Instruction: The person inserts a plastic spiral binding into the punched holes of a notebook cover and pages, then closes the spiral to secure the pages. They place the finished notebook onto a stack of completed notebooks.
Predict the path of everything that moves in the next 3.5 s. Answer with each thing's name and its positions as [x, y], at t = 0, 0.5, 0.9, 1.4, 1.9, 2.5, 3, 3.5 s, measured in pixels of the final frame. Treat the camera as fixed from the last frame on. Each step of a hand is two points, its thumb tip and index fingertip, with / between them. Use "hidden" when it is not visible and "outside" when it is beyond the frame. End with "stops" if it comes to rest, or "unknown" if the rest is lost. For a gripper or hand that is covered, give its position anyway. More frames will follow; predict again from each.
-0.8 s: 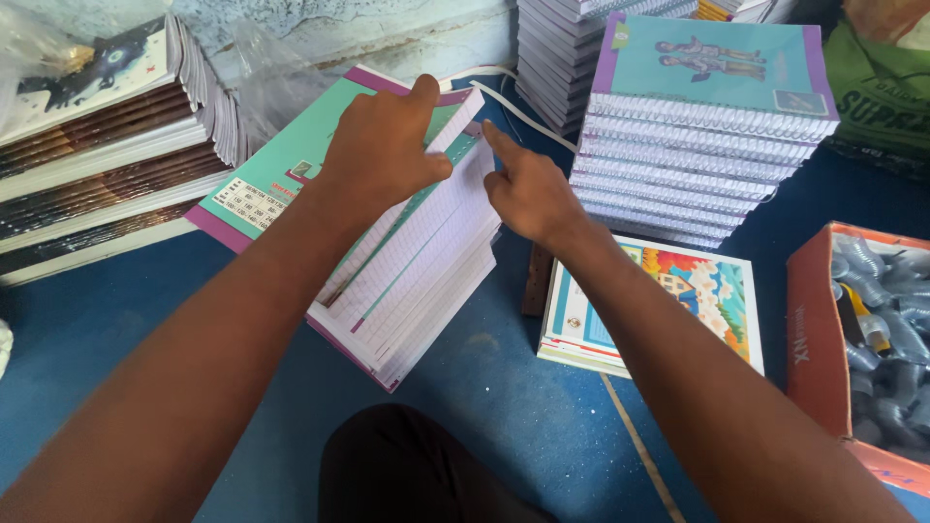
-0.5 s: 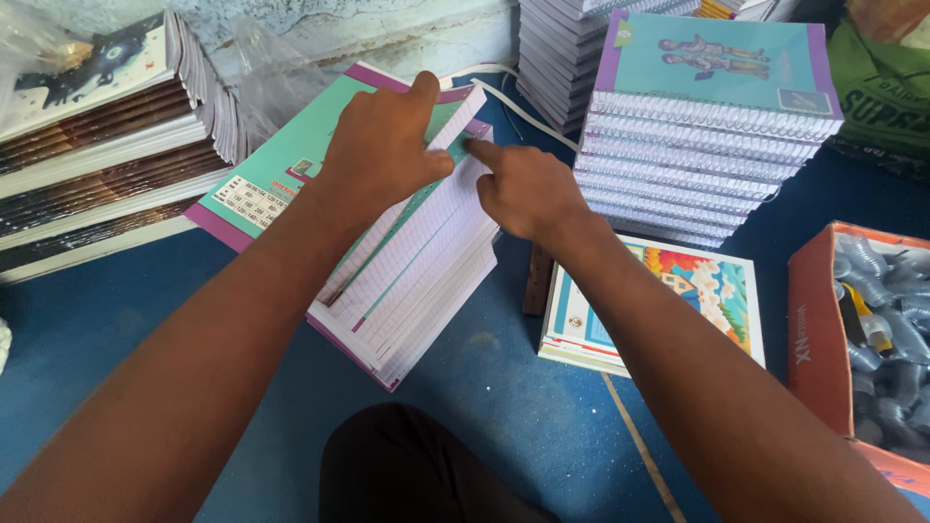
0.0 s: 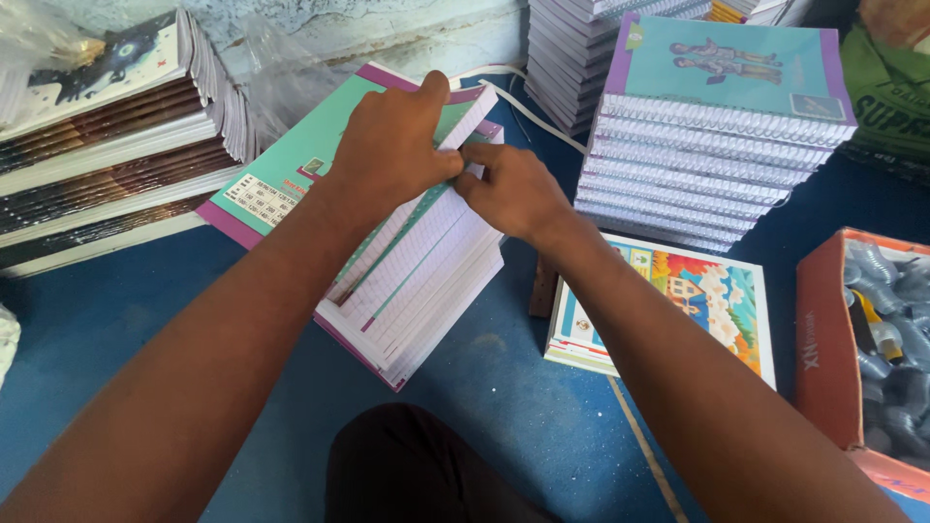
teal and purple notebook with punched holes: [340, 169] [340, 168] [340, 168] [340, 167] [341, 169] [349, 167] [455, 46] [643, 216]
left hand: [450, 158]/[431, 106] [452, 154]/[435, 102] [454, 154]/[432, 104] [456, 158]/[431, 107] [461, 166]/[435, 127] [439, 151]/[431, 105] [472, 50]/outside [643, 144]/[649, 98]
right hand: [462, 181]/[457, 160] [484, 157]/[479, 139] [470, 168]/[476, 144] [474, 144]/[513, 115] [493, 154]/[473, 152] [491, 177]/[463, 147] [559, 196]/[544, 177] [724, 231]/[684, 201]

